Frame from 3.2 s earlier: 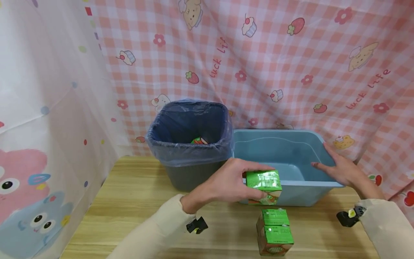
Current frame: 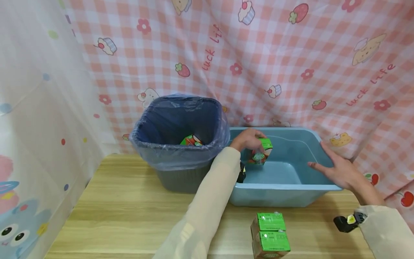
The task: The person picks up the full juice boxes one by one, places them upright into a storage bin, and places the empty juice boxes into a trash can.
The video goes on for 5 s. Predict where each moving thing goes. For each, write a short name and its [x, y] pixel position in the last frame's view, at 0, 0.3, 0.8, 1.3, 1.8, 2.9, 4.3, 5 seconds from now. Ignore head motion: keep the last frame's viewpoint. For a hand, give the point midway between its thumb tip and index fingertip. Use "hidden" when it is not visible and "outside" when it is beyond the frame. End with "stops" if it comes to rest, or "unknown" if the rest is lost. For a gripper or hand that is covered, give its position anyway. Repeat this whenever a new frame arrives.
green and brown juice box: [261, 151] [257, 155] [255, 159] [255, 160] [255, 160] [244, 167] stops
left hand: [262, 144] [258, 149] [254, 153] [253, 153] [252, 152] [262, 142] [287, 166] [275, 210]

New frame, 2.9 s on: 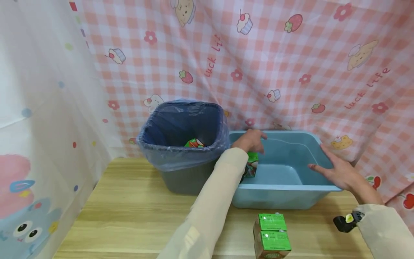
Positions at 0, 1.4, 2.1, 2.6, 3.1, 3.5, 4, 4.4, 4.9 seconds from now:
green and brown juice box: [270, 224] [270, 224] [270, 224] [270, 223] [270, 223] [268, 223] [259, 226] [253, 225] [254, 225]
left hand: [263, 145] [286, 166] [275, 208] [273, 216] [274, 216] [272, 216] [263, 216] [257, 217] [257, 219]

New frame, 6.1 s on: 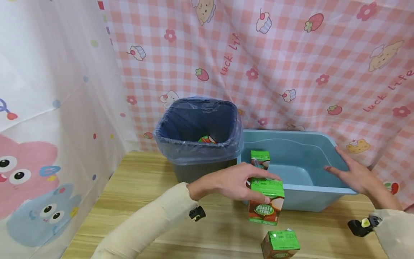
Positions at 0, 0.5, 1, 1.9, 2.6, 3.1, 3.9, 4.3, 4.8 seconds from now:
green and brown juice box: [266, 201] [279, 163] [274, 157] [267, 161] [267, 163] [263, 167] [260, 169] stops
left hand: [271, 188] [279, 148] [276, 145] [272, 154] [270, 157] [266, 161] [263, 166] stops

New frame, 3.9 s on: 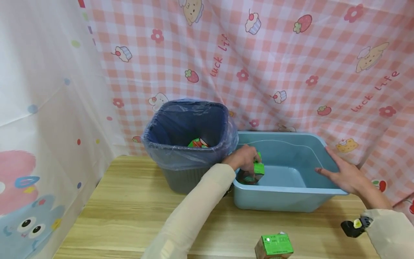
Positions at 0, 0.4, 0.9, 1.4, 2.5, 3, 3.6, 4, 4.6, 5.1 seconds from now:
left hand: [255, 168] [255, 168] [255, 167] [254, 166] [260, 158] [266, 157] [280, 172] [279, 193] [277, 229] [273, 239]

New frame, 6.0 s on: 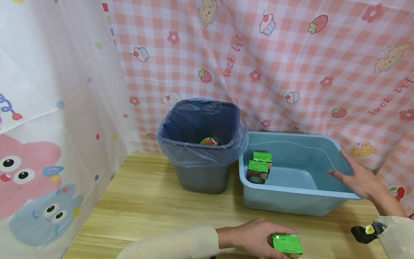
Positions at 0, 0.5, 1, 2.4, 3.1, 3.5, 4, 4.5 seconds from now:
green and brown juice box: [286, 245] [285, 246] [285, 245] [284, 241] [289, 226] [294, 215] [306, 184] [307, 153]
left hand: [288, 239] [288, 240] [289, 240] [291, 234] [296, 214] [302, 201] [312, 168] [311, 139]

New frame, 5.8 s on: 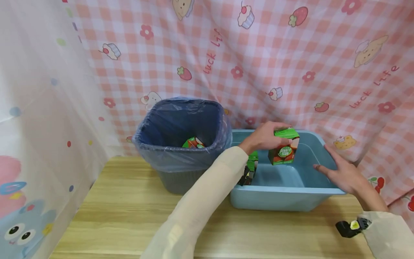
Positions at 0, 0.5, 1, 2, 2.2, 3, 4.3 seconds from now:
green and brown juice box: [284, 146] [286, 150] [278, 159] [271, 168] [270, 168] [267, 170] [266, 173]
left hand: [287, 134] [291, 140] [286, 150] [275, 161] [274, 162] [270, 162] [276, 154]

